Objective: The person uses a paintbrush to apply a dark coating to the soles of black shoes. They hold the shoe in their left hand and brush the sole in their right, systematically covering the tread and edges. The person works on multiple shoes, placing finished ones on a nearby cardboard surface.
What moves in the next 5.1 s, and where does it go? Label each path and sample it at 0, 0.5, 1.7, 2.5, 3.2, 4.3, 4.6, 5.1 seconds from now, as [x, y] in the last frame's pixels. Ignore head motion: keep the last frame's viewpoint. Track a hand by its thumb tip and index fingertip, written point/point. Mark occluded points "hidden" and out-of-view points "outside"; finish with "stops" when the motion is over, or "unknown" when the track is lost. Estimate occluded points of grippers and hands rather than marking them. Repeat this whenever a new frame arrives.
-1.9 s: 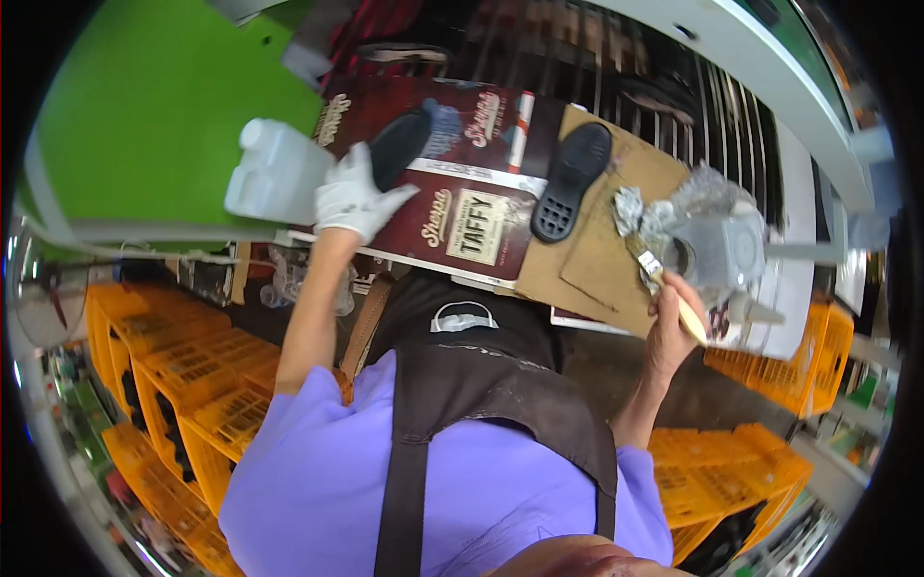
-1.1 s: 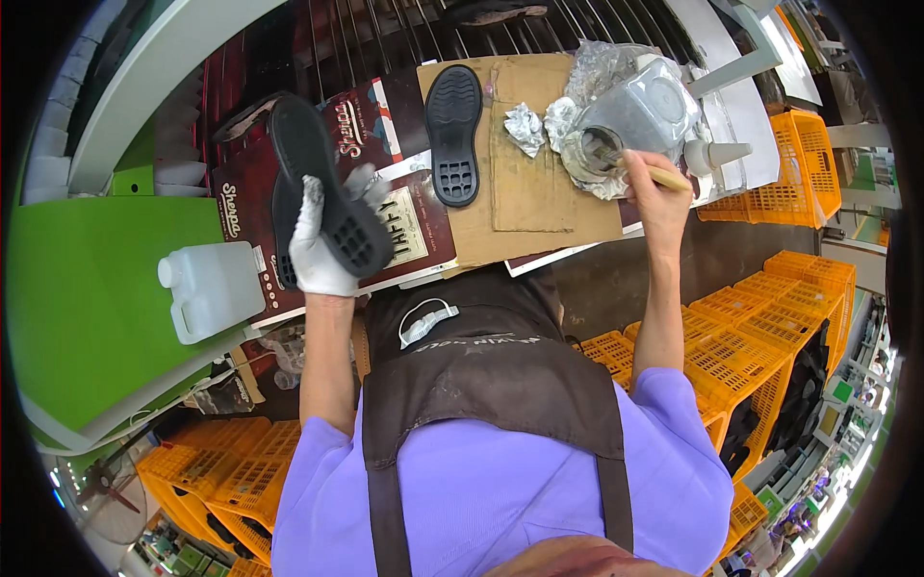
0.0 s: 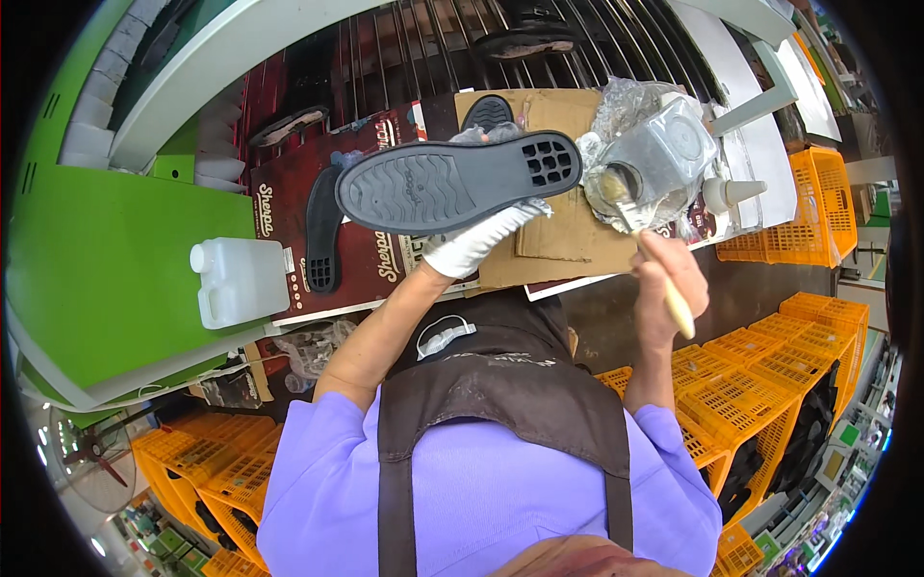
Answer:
black rubber shoe sole: [459, 182] [469, 201] [512, 215] [505, 247] [483, 240] [454, 214] [453, 215] [474, 247]
wooden-handled paintbrush: [653, 263] [588, 236] [500, 264] [516, 222] [533, 185] [503, 255] [501, 274] [483, 280]
left hand: [541, 212]/[510, 144] [553, 229]/[532, 157] [543, 270]/[543, 251] [530, 323]/[549, 288] [460, 283]/[501, 248] [410, 200]/[466, 189] [412, 188]/[465, 177] [455, 234]/[488, 233]
right hand: [637, 259]/[645, 234] [557, 244]/[582, 210] [472, 283]/[484, 240] [495, 237]/[498, 209] [517, 189]/[511, 175] [485, 266]/[478, 250] [484, 287]/[473, 268] [488, 299]/[466, 284]

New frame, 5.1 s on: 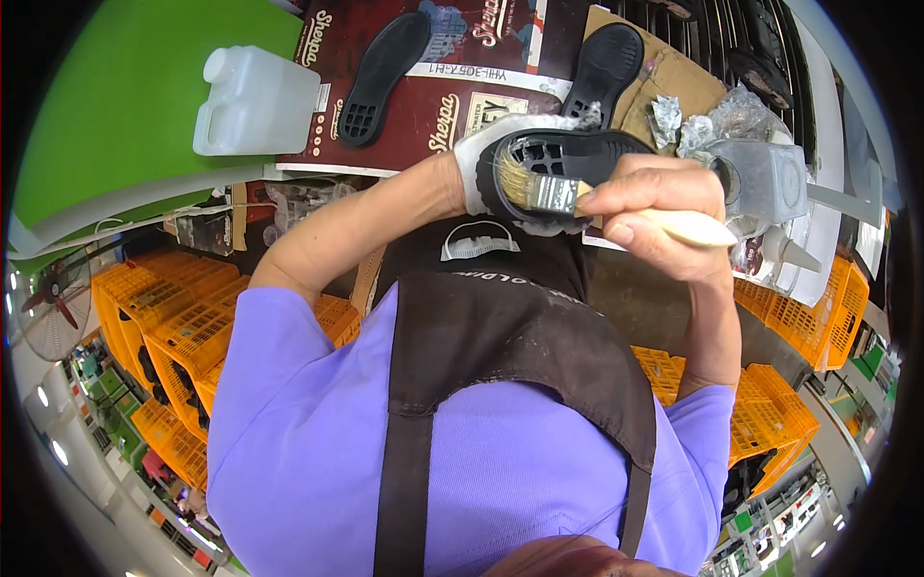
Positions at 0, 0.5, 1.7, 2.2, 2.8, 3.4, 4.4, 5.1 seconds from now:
black rubber shoe sole: [575, 162] [568, 193] [535, 141] [550, 164] [576, 168] [552, 124] [563, 201] [560, 167]
wooden-handled paintbrush: [614, 209] [606, 199] [607, 198] [591, 177] [637, 123] [617, 182] [588, 213] [675, 207]
left hand: [562, 138]/[596, 155] [553, 168]/[580, 184] [590, 196]/[599, 178] [597, 219]/[610, 198] [561, 213]/[587, 194] [505, 101]/[561, 111] [551, 157]/[573, 183] [536, 130]/[574, 168]
right hand: [608, 233]/[590, 203] [621, 234]/[596, 218] [576, 214]/[595, 157] [547, 189]/[561, 150] [619, 118]/[606, 109] [594, 179]/[587, 163] [589, 243]/[565, 226] [668, 227]/[654, 206]

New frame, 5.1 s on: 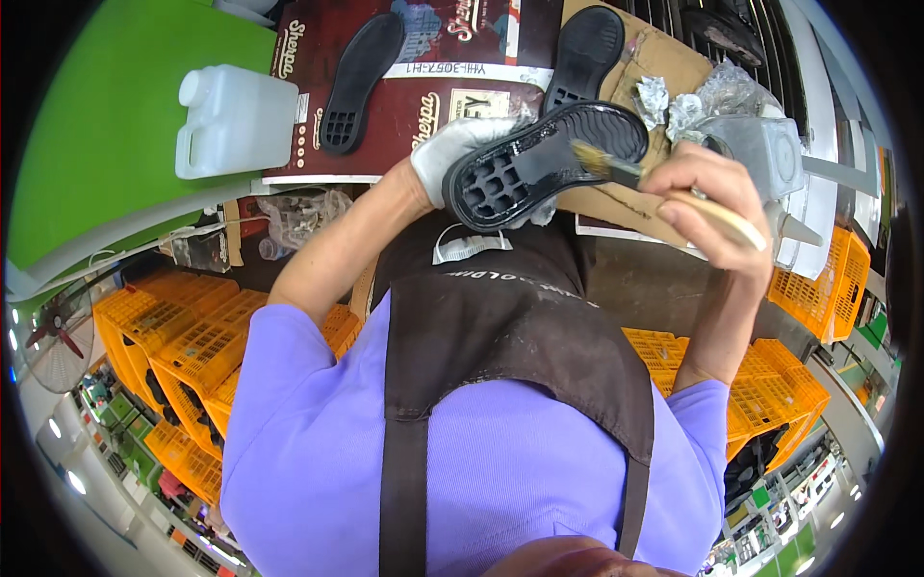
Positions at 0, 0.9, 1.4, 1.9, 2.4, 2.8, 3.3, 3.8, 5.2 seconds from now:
black rubber shoe sole: [546, 159] [546, 137] [539, 129] [536, 146] [531, 121] [520, 115] [532, 103] [762, 18] hidden
black rubber shoe sole: [358, 82] [358, 82] [358, 82] [358, 82] [358, 82] [358, 82] [358, 82] [358, 82] [373, 47]
wooden-handled paintbrush: [667, 192] [590, 225] [574, 213] [649, 132] [606, 151] [612, 104] [604, 164] [784, 257] [731, 188]
left hand: [518, 122]/[561, 158] [509, 115]/[543, 119] [497, 117]/[539, 121] [506, 133]/[545, 155] [525, 142]/[535, 99] [492, 117]/[536, 127] [494, 98]/[540, 108] outside/[778, 17] [383, 64]/[407, 53]
right hand: [662, 213]/[646, 192] [574, 241]/[563, 225] [557, 221]/[553, 195] [630, 123]/[630, 107] [585, 144]/[566, 150] [593, 105]/[583, 81] [585, 173]/[577, 154] [790, 268]/[785, 243] [723, 174]/[725, 176]

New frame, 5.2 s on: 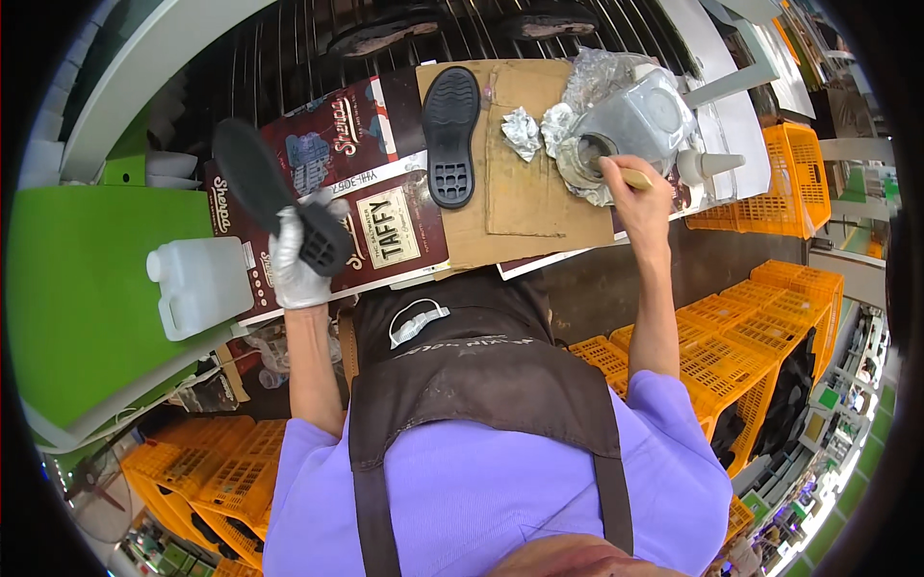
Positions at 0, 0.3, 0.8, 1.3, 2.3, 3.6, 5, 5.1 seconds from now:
black rubber shoe sole: [277, 199] [359, 167] [417, 172] [438, 170] [451, 187] [486, 232] [441, 203] [437, 198]
wooden-handled paintbrush: [621, 170] [639, 179] [637, 207] [613, 235] [511, 237] [508, 212] [492, 227] [490, 235]
left hand: [288, 213]/[304, 194] [319, 182]/[378, 144] [465, 218]/[453, 133] [507, 198]/[511, 172] [499, 219]/[500, 194] [499, 304]/[519, 278] [385, 185]/[451, 182] [383, 183]/[444, 175]
right hand: [607, 162]/[611, 162] [623, 168]/[623, 167] [628, 196]/[624, 195] [598, 247]/[609, 221] [480, 244]/[502, 211] [486, 221]/[494, 197] [474, 236]/[471, 220] [472, 243]/[470, 228]

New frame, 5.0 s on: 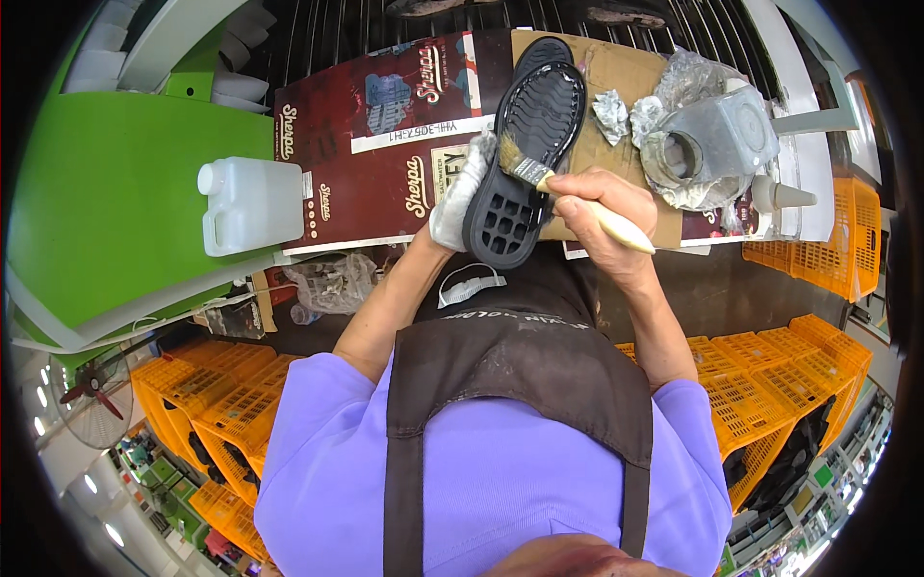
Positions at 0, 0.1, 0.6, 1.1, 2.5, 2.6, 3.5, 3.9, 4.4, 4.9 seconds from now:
black rubber shoe sole: [521, 166] [519, 160] [516, 158] [536, 198] [472, 153] [474, 158] [508, 196] [541, 214] [510, 178] [509, 174]
wooden-handled paintbrush: [576, 198] [573, 204] [566, 234] [557, 234] [631, 205] [619, 206] [527, 206] [564, 151] [566, 172] [551, 231]
left hand: [468, 135]/[535, 147] [467, 132]/[531, 137] [476, 119]/[535, 125] [521, 168]/[559, 174] [539, 161]/[540, 141] [549, 171]/[542, 143] [575, 242]/[580, 222] [542, 275]/[561, 254] [470, 168]/[520, 171] [476, 153]/[512, 144]
right hand: [556, 202]/[556, 185] [553, 209]/[554, 193] [546, 240]/[544, 223] [553, 263]/[545, 230] [631, 227]/[626, 183] [599, 212]/[613, 180] [499, 213]/[499, 193] [553, 151]/[540, 151] [552, 168]/[540, 170] [536, 235]/[525, 226]

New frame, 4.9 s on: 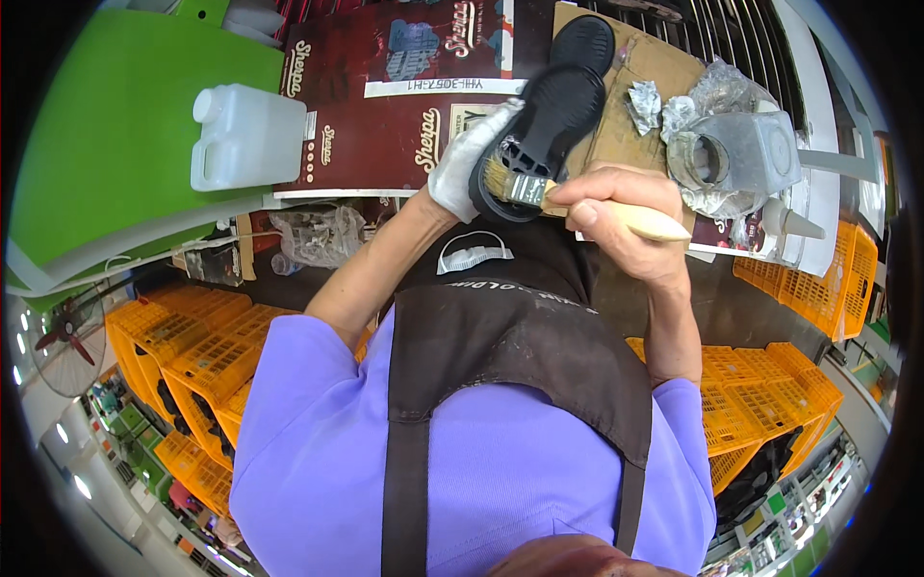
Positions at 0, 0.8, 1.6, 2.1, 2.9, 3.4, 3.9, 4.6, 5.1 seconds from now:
black rubber shoe sole: [539, 141] [552, 221] [536, 170] [535, 142] [528, 130] [529, 121] [518, 110] [506, 108] [591, 70]
wooden-handled paintbrush: [588, 206] [589, 219] [623, 186] [588, 225] [547, 236] [575, 206] [589, 205] [663, 195] [708, 204]
left hand: [509, 112]/[546, 111] [542, 194]/[566, 204] [508, 117]/[548, 141] [499, 118]/[542, 121] [482, 118]/[528, 119] [483, 111]/[542, 128] [484, 108]/[532, 120] [472, 93]/[521, 94] [573, 78]/[587, 77]
right hand: [573, 208]/[560, 196] [603, 249]/[580, 236] [616, 204]/[608, 185] [568, 233]/[562, 221] [549, 260]/[531, 241] [564, 214]/[560, 192] [580, 201]/[573, 186] [666, 195]/[655, 180] [709, 201]/[707, 190]

